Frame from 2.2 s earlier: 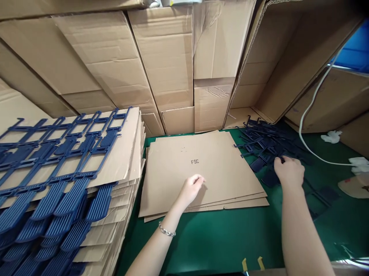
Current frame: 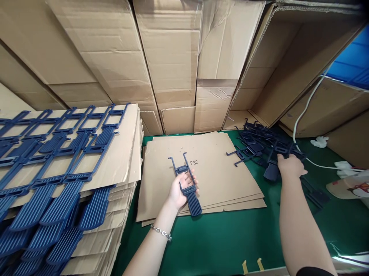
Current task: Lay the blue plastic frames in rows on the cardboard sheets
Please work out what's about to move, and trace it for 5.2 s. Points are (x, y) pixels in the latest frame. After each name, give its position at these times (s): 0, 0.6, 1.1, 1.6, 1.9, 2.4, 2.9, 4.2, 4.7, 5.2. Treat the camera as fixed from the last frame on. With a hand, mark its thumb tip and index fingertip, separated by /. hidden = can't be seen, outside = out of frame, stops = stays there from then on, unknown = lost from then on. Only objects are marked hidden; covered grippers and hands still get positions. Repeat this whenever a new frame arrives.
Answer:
blue plastic frame: (186, 182) (187, 182) (189, 184) (189, 197) (191, 202) (183, 182) (185, 179) (179, 183) (180, 195) (181, 180)
blue plastic frame: hidden (217, 176) (206, 191) (213, 197) (217, 202) (246, 175) (211, 184) (210, 170) (184, 165) (153, 158)
blue plastic frame: hidden (226, 176) (210, 188) (213, 190) (216, 200) (248, 172) (207, 180) (190, 184) (190, 199) hidden
blue plastic frame: hidden (224, 171) (200, 180) (203, 186) (206, 201) (197, 191) (200, 182) (188, 187) (188, 199) (174, 181)
left hand: (185, 173)/(193, 171) (185, 174)/(193, 171) (193, 179)/(197, 175) (183, 172)/(205, 186) (198, 188)/(206, 192) (183, 195)/(191, 178) (192, 182)/(194, 174) (181, 191)/(184, 170) (179, 197)/(190, 178) (170, 176)/(171, 163)
right hand: (278, 156)/(286, 156) (224, 163)/(224, 169) (205, 174)/(202, 176) (208, 182)/(207, 190) (208, 194)/(207, 201) (239, 163)/(234, 160) (207, 174)/(204, 169) (216, 173)/(213, 170) unknown

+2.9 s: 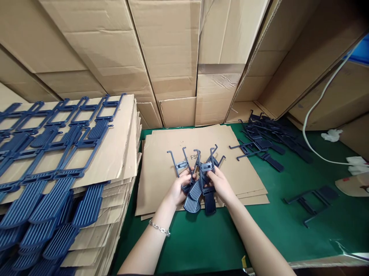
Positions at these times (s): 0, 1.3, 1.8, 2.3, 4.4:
blue plastic frame: (184, 175) (177, 179) (176, 192) (178, 177) (180, 175)
blue plastic frame: (211, 180) (210, 165) (182, 159) (152, 153) (152, 153)
blue plastic frame: (206, 176) (189, 182) (190, 199) hidden (164, 152)
blue plastic frame: (200, 178) (187, 183) (185, 196) (172, 177) (182, 162)
left hand: (191, 177)/(193, 169) (179, 187)/(183, 165) (177, 194)/(188, 174) (168, 171)/(169, 158) (167, 170)/(172, 160)
right hand: (208, 169)/(204, 164) (216, 169)/(214, 165) unknown

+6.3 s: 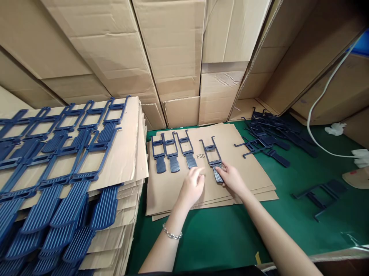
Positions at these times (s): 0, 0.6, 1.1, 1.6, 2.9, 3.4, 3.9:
blue plastic frame: (213, 159) (198, 147) stops
blue plastic frame: (322, 196) (322, 196) (321, 198) (280, 152) hidden hidden hidden
bunch of blue plastic frames: (265, 143) (265, 143) (265, 143) (265, 143) (274, 150) (275, 155) (280, 157)
left hand: (203, 176)/(207, 169) (209, 183)/(214, 180) (217, 181)/(223, 179) (221, 191)/(229, 191) (218, 187)/(225, 186) stops
right hand: (217, 167)/(215, 163) (202, 150)/(203, 140) (328, 188)/(315, 173) (289, 159)/(277, 148) (274, 152)/(271, 148) (270, 158)/(270, 150) (276, 150)/(281, 151)

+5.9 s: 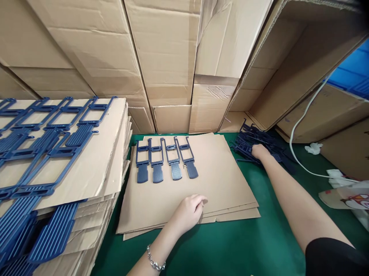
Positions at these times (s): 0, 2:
bunch of blue plastic frames: (254, 148) (216, 196)
left hand: (201, 203)/(209, 203) (192, 202)/(204, 192)

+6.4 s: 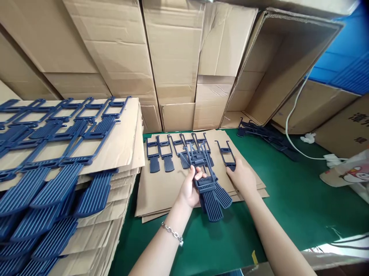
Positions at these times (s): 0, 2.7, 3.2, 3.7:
blue plastic frame: (228, 159) (221, 149) stops
blue plastic frame: (205, 181) (167, 193) (163, 189) (159, 184)
blue plastic frame: (205, 181) (245, 259) (193, 176) (184, 176)
bunch of blue plastic frames: (205, 182) (245, 265) (194, 178) (184, 178)
left hand: (192, 166)/(198, 171) (222, 230)/(228, 234) (181, 160)/(190, 159) (171, 166)/(177, 163)
right hand: (229, 166)/(235, 157) (158, 207)/(155, 196) unknown

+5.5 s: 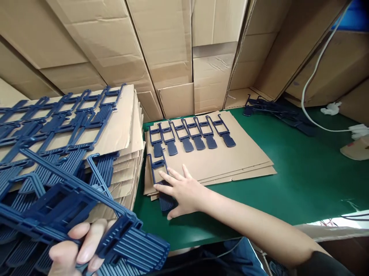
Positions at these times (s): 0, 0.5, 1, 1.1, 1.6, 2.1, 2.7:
blue plastic frame: hidden hidden hidden (139, 192) (169, 191) (183, 168) (180, 172)
bunch of blue plastic frames: hidden hidden hidden (136, 195) (156, 194) (132, 190) (151, 180)
right hand: (167, 217)/(156, 185) (159, 212)/(152, 182) (168, 179)/(165, 183) (173, 187)/(172, 191) (186, 203)/(184, 201) (186, 180)/(184, 178) (183, 181)/(181, 159)

